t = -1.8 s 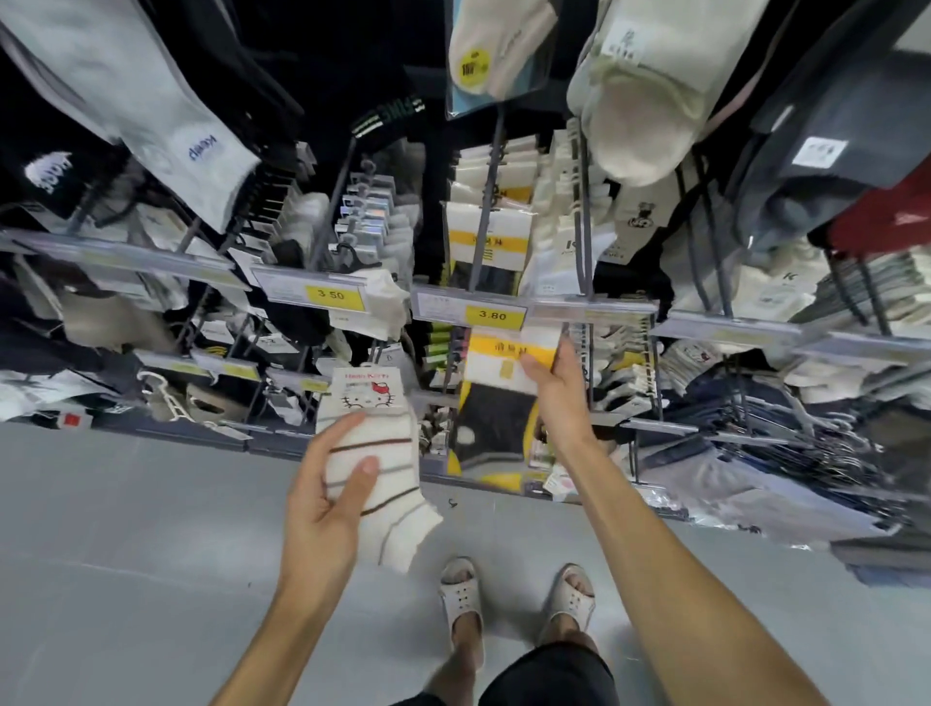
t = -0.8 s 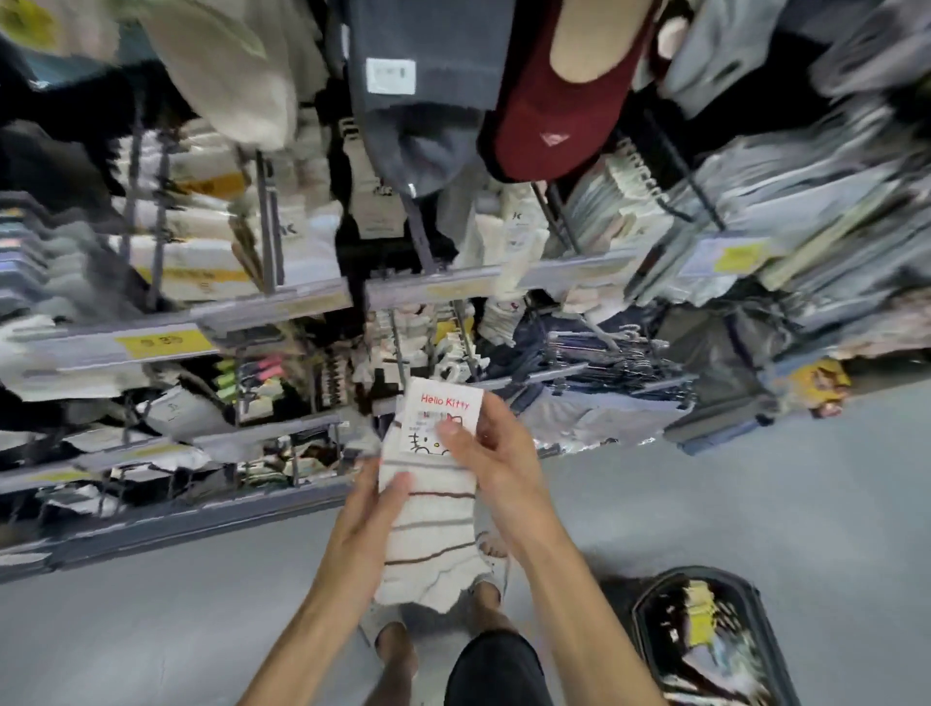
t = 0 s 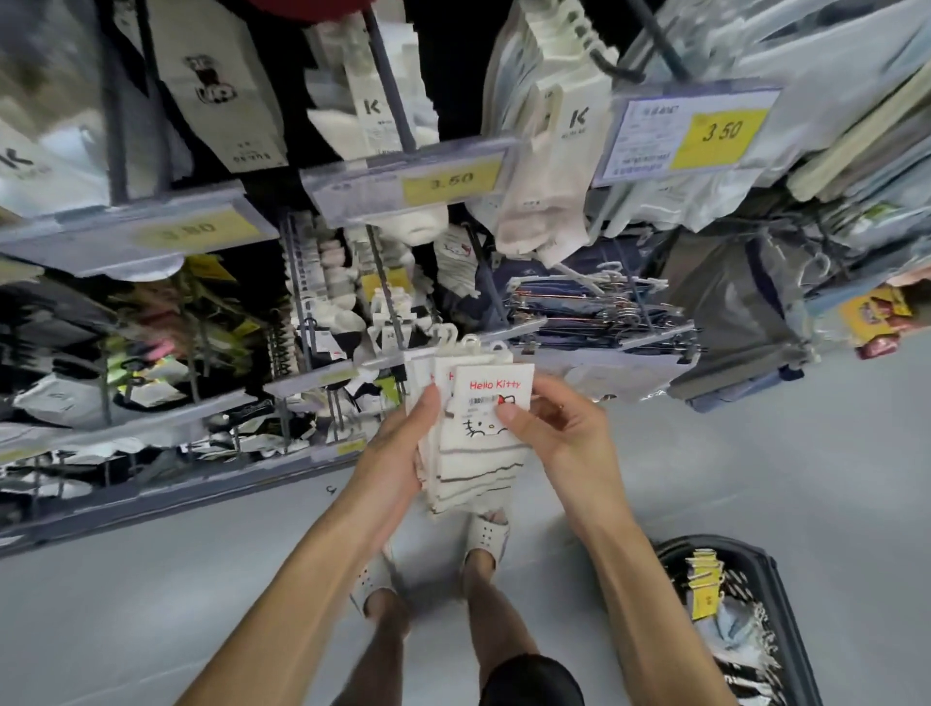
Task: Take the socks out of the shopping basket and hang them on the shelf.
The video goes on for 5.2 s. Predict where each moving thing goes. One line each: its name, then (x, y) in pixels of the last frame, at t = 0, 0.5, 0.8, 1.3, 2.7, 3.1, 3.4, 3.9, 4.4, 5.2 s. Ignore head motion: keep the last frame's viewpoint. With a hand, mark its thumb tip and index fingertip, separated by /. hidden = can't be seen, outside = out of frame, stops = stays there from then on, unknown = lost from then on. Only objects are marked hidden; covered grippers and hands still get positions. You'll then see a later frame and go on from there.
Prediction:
striped Hello Kitty socks: (484, 432) (529, 398) (489, 325) (464, 299) hidden hidden hidden hidden hidden hidden
plain cream Hello Kitty socks: (432, 408) (446, 418) (460, 452) (457, 431) (470, 310) hidden hidden hidden hidden hidden
black socks with yellow cards: (703, 590) (703, 590) (703, 590) (703, 590) (703, 590) (703, 590) (703, 590) (697, 600) (698, 618) (459, 580)
left hand: (441, 392)/(455, 386) (437, 407)/(448, 396) (446, 434)/(457, 420) (446, 417)/(459, 408) (435, 430)/(453, 437) (500, 488)/(514, 497) (637, 613)/(645, 623) (700, 601)/(700, 547) (697, 619)/(693, 576) (437, 584)/(425, 533)
right hand: (495, 407)/(497, 374) (539, 390)/(538, 370) (503, 326)/(499, 306) (490, 294)/(483, 273) (498, 313)/(498, 293) (513, 480)/(504, 464) (642, 625)/(636, 607) (695, 628)/(696, 610) (698, 638)/(698, 624) (441, 605)/(454, 564)

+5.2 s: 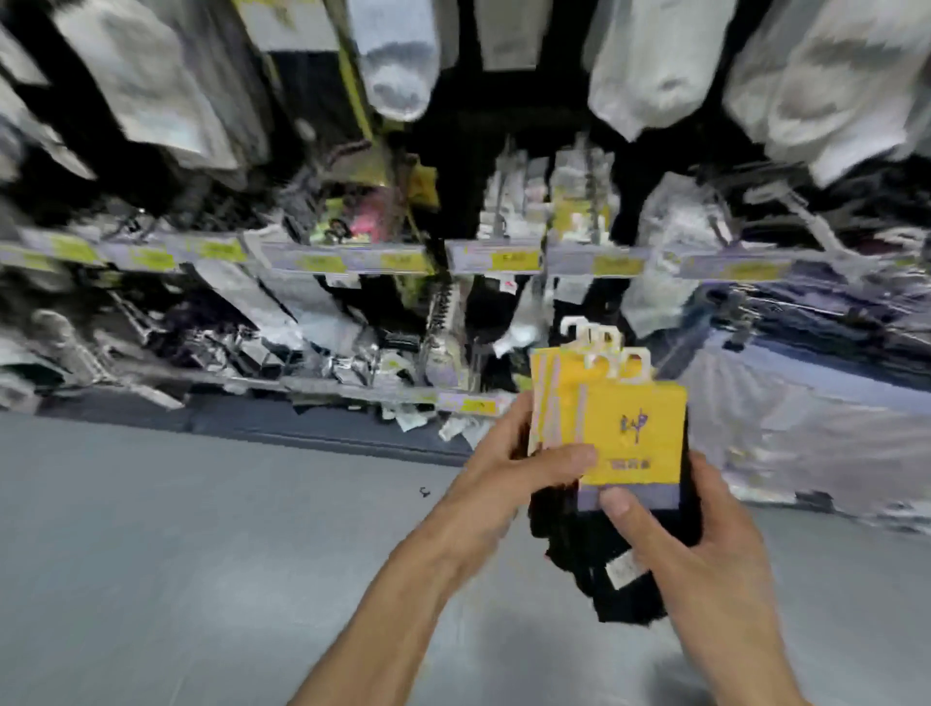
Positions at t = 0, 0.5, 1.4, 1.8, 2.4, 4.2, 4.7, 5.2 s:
black socks with yellow cards: (628, 488) (301, 430) (301, 296) (262, 334) (179, 243) hidden (416, 207) (405, 213)
bunch of black socks with yellow cards: (553, 437) (252, 430) (269, 316) (236, 345) (118, 226) (347, 364) (357, 335) (359, 332)
left hand: (601, 464)/(596, 399) (257, 411)/(301, 396) (273, 293)/(307, 298) (232, 322)/(283, 337) (120, 216)/(151, 197) (354, 359)/(362, 336) (355, 339)/(379, 326) (360, 337)/(383, 322)
right hand: (591, 514)/(628, 455) (302, 405)/(305, 387) (314, 283)/(322, 264) (281, 331)/(300, 312) (200, 250)/(228, 222) unknown

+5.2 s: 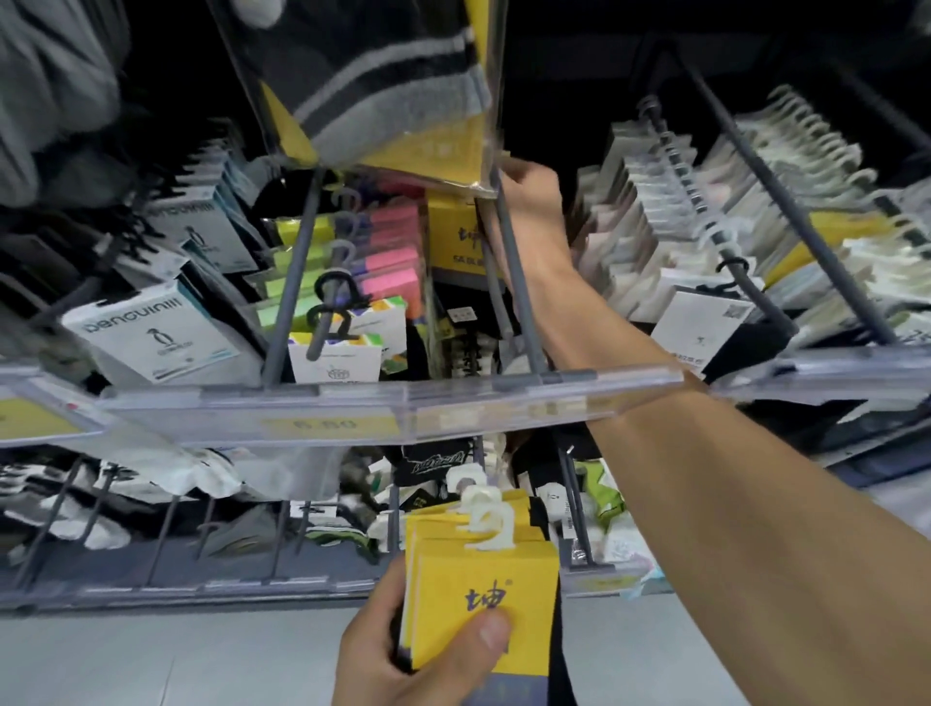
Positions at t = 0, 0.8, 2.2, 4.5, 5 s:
black socks with yellow cards: (463, 245) (492, 224) (477, 251) stops
bunch of black socks with yellow cards: (483, 626) (529, 573) (461, 649) (536, 352) (510, 314)
left hand: outside/(501, 535) (613, 669)/(530, 509) (510, 612)/(460, 532) (489, 519)/(508, 495) (516, 665)/(545, 634)
right hand: (471, 160)/(471, 197) (490, 120)/(489, 160) (492, 541)/(482, 492) (552, 330)/(567, 283) unknown

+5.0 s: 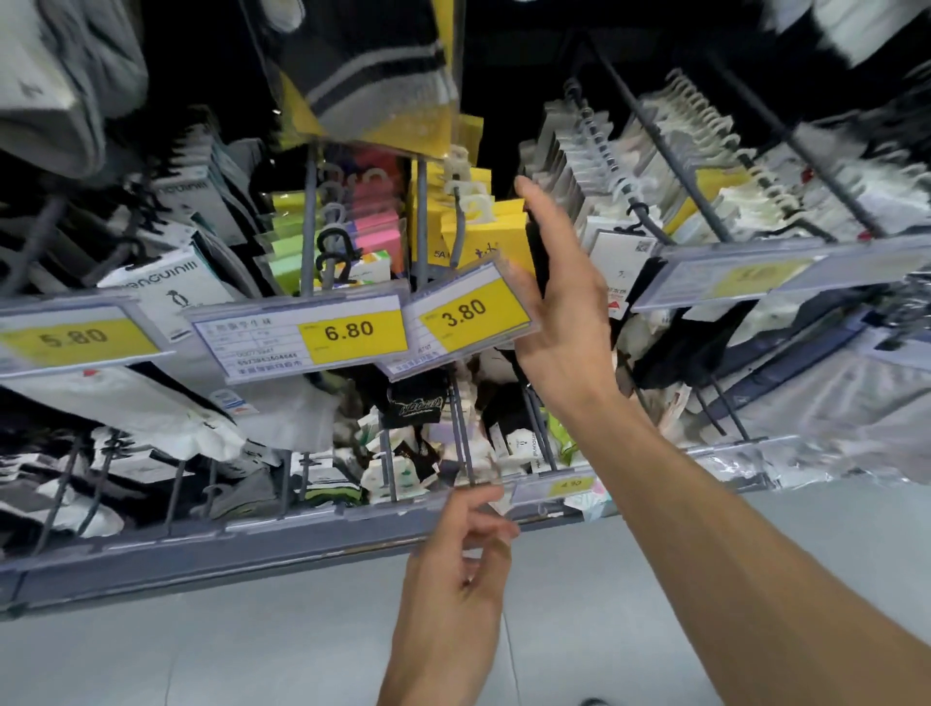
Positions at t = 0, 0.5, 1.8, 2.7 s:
bunch of black socks with yellow cards: (476, 257) (454, 231) hidden hidden
left hand: (502, 531)/(522, 495) (482, 556)/(504, 532) outside unknown

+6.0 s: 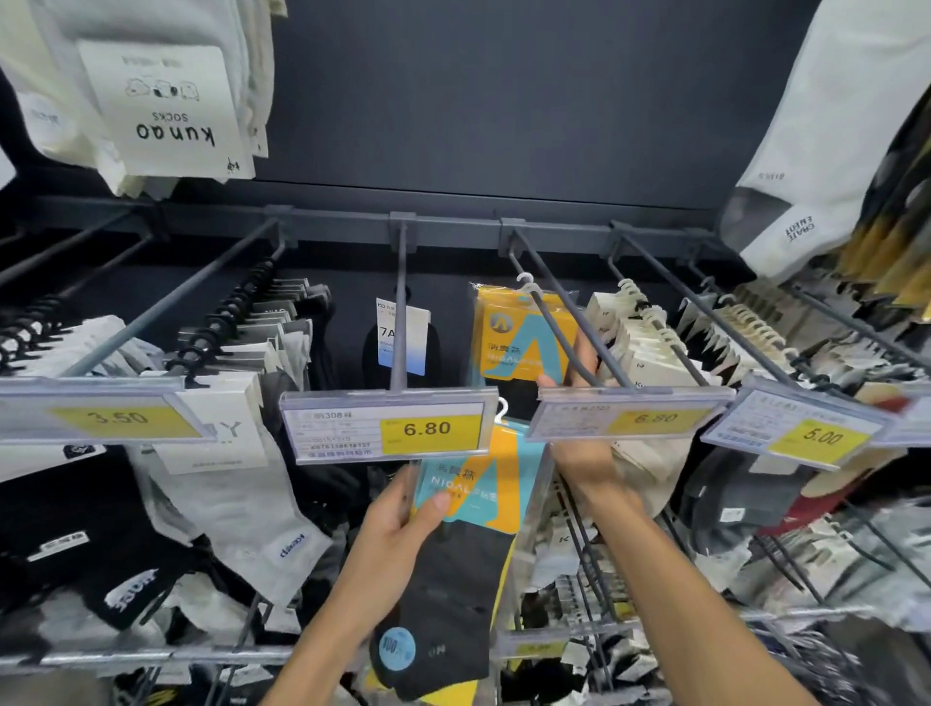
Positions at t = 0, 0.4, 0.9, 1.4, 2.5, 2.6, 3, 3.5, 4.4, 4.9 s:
packaged dark socks with blue header: (454, 553) (479, 546) (497, 463) (511, 397) hidden hidden hidden hidden hidden hidden
left hand: (452, 490)/(461, 454) (461, 487)/(476, 454) (483, 549)/(480, 543) (477, 578)/(487, 588) outside outside outside outside outside outside
right hand: (553, 419)/(564, 396) (572, 470)/(556, 436) unknown

